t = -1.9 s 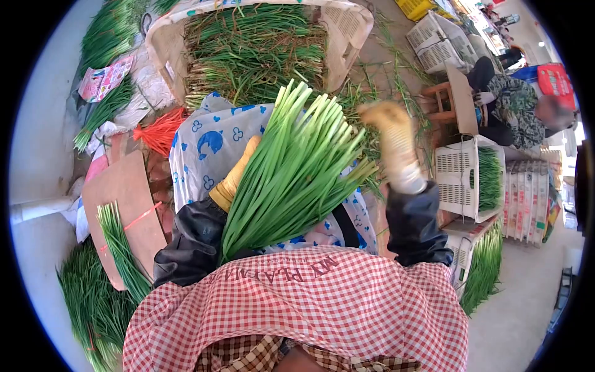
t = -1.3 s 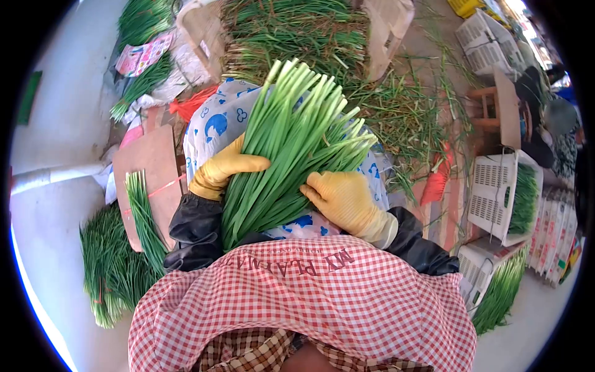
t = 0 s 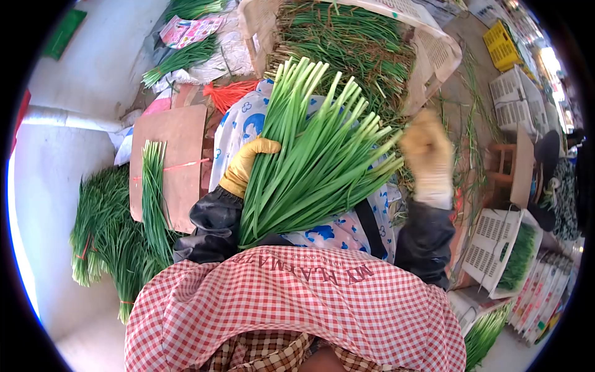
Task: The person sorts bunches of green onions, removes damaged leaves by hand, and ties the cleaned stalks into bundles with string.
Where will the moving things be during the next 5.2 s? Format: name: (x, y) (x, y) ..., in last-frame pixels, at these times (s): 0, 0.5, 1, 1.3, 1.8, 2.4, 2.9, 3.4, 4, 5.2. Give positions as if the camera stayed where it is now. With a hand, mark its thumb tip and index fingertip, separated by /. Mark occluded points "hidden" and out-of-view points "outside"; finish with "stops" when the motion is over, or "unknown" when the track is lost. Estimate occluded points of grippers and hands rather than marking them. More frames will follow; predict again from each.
bunch of green onions: (307, 160) (294, 165) (289, 168) (304, 156) (306, 156) (302, 161) (304, 162) (314, 167) (329, 176) (346, 181)
left hand: (276, 147)/(293, 132) (266, 143)/(291, 125) (268, 144)/(285, 132) (267, 141)/(284, 130) (284, 148)/(299, 137) (270, 143)/(289, 127) (278, 141)/(292, 137) (284, 136)/(299, 137) (299, 120)/(344, 140) (336, 146)/(352, 150)
right hand: (426, 120)/(420, 118) (335, 154)/(341, 147) (290, 147)/(301, 147) (301, 262)/(304, 253) (279, 200)/(288, 195) (355, 121)/(358, 110) (338, 133)/(347, 126) (437, 157)/(424, 153) (428, 79)/(370, 70) (425, 139)/(398, 106)

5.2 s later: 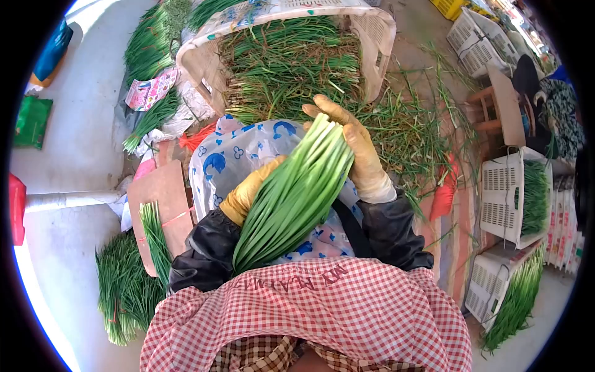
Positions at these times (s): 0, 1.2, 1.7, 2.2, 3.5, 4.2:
bunch of green onions: (296, 193) (461, 95) (413, 115) outside (272, 11) (267, 21)
left hand: (282, 164)/(299, 161) (304, 64)/(314, 50) (331, 166)/(327, 155) outside (272, 48)/(285, 50) (297, 76)/(294, 70)
right hand: (349, 127)/(319, 104) (493, 17)/(498, 21) (513, 89)/(506, 88) unknown

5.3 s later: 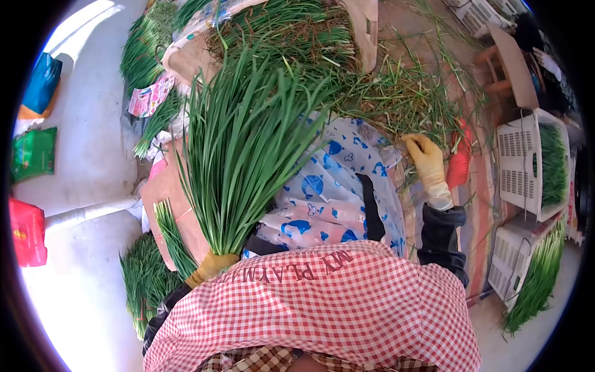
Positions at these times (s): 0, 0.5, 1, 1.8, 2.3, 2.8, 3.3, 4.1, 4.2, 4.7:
bunch of green onions: (240, 153) (242, 150) (249, 147) (245, 147) (236, 177) (291, 151) (271, 167) (255, 174) (251, 173) (256, 167)
left hand: (237, 259)/(236, 241) (238, 255)/(239, 239) (241, 247)/(239, 231) (237, 251)/(234, 230) (191, 209)/(193, 178) (214, 215)/(212, 185) (216, 217)/(221, 191) (214, 217)/(205, 181) (215, 216)/(204, 181) (213, 222)/(200, 191)
right hand: (409, 143)/(405, 141) (331, 142)/(330, 124) (338, 139)/(341, 138) (302, 90)/(305, 94) (235, 171)/(222, 149) (430, 132)/(436, 132) (291, 115)/(276, 103) (185, 104)/(175, 87) (180, 133)/(184, 116) (241, 212)/(211, 169)

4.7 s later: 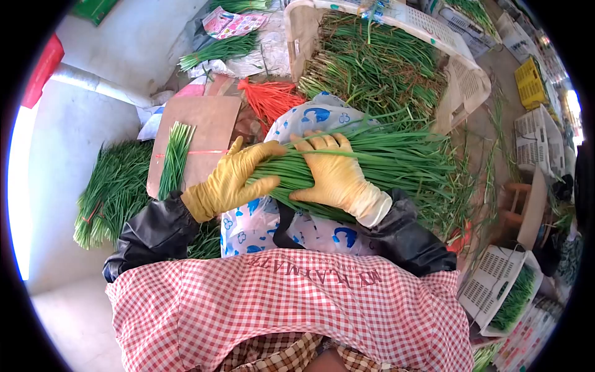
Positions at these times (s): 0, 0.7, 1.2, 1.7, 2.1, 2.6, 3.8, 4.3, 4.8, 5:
bunch of green onions: (349, 167) (382, 171) (370, 172) (370, 171) (374, 173) (383, 178) (382, 182) (388, 179) (378, 183) (380, 181)
left hand: (273, 188)/(280, 149) (284, 150)/(287, 145) (292, 163)/(289, 151) (269, 105)/(274, 110) (323, 85)/(326, 67) (340, 45)/(341, 49) (280, 190)/(284, 159) (352, 169)/(359, 155) (349, 166)/(350, 154) (347, 153)/(345, 152)
right hand: (297, 193)/(298, 136) (298, 193)/(305, 140) (296, 192)/(302, 140) (297, 199)/(307, 146) (296, 199)/(305, 145) (298, 201)/(309, 149) (335, 232)/(336, 196) (354, 233)/(354, 212) (427, 169)/(434, 155) (419, 181)/(423, 172)

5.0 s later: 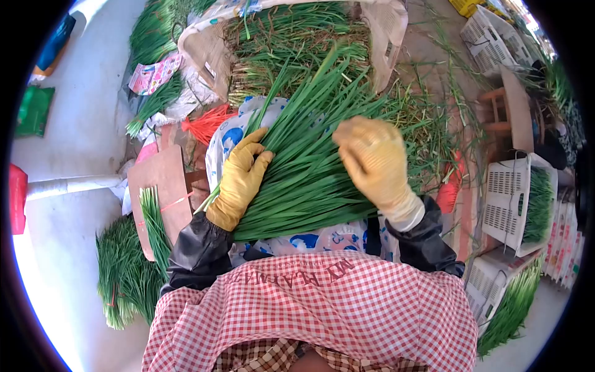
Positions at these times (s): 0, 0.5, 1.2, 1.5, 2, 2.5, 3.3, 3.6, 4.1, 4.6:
bunch of green onions: (307, 167) (301, 166) (290, 180) (272, 189) (277, 197) (322, 163) (328, 163) (317, 164) (325, 159) (353, 169)
single green onion leaf: hidden hidden hidden hidden hidden hidden hidden (219, 117) (92, 103) hidden
left hand: (268, 155)/(267, 154) (262, 149)/(268, 139) (253, 147)/(261, 137) (216, 134)/(233, 126) (226, 180)/(229, 175) (85, 151)/(99, 139) (293, 130)/(294, 122) (227, 123)/(231, 119) (67, 63)/(67, 62) (376, 146)/(376, 141)
right hand: (345, 149)/(343, 137) (338, 132)/(335, 127) (278, 125)/(278, 135) (272, 134)/(269, 139) (220, 159)/(228, 128) (239, 231)/(234, 180) (238, 222)/(236, 185) (243, 182)/(243, 150) (238, 192)/(239, 160) (269, 188)/(257, 168)

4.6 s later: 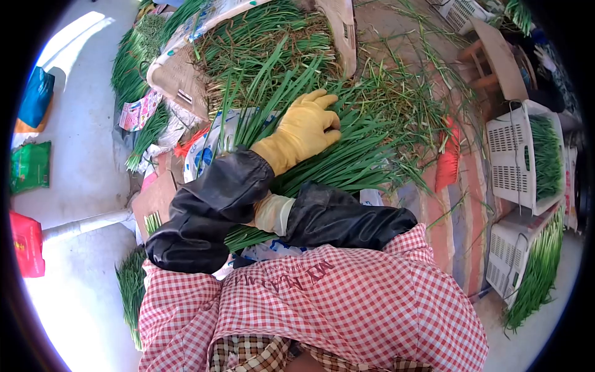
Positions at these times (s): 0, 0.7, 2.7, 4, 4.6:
bunch of green onions: (321, 160) (292, 157) hidden (119, 168) (235, 190)
left hand: (334, 131)/(334, 126) (258, 96)/(262, 90) unknown
right hand: (240, 195)/(227, 179) (217, 216)/(210, 201) unknown

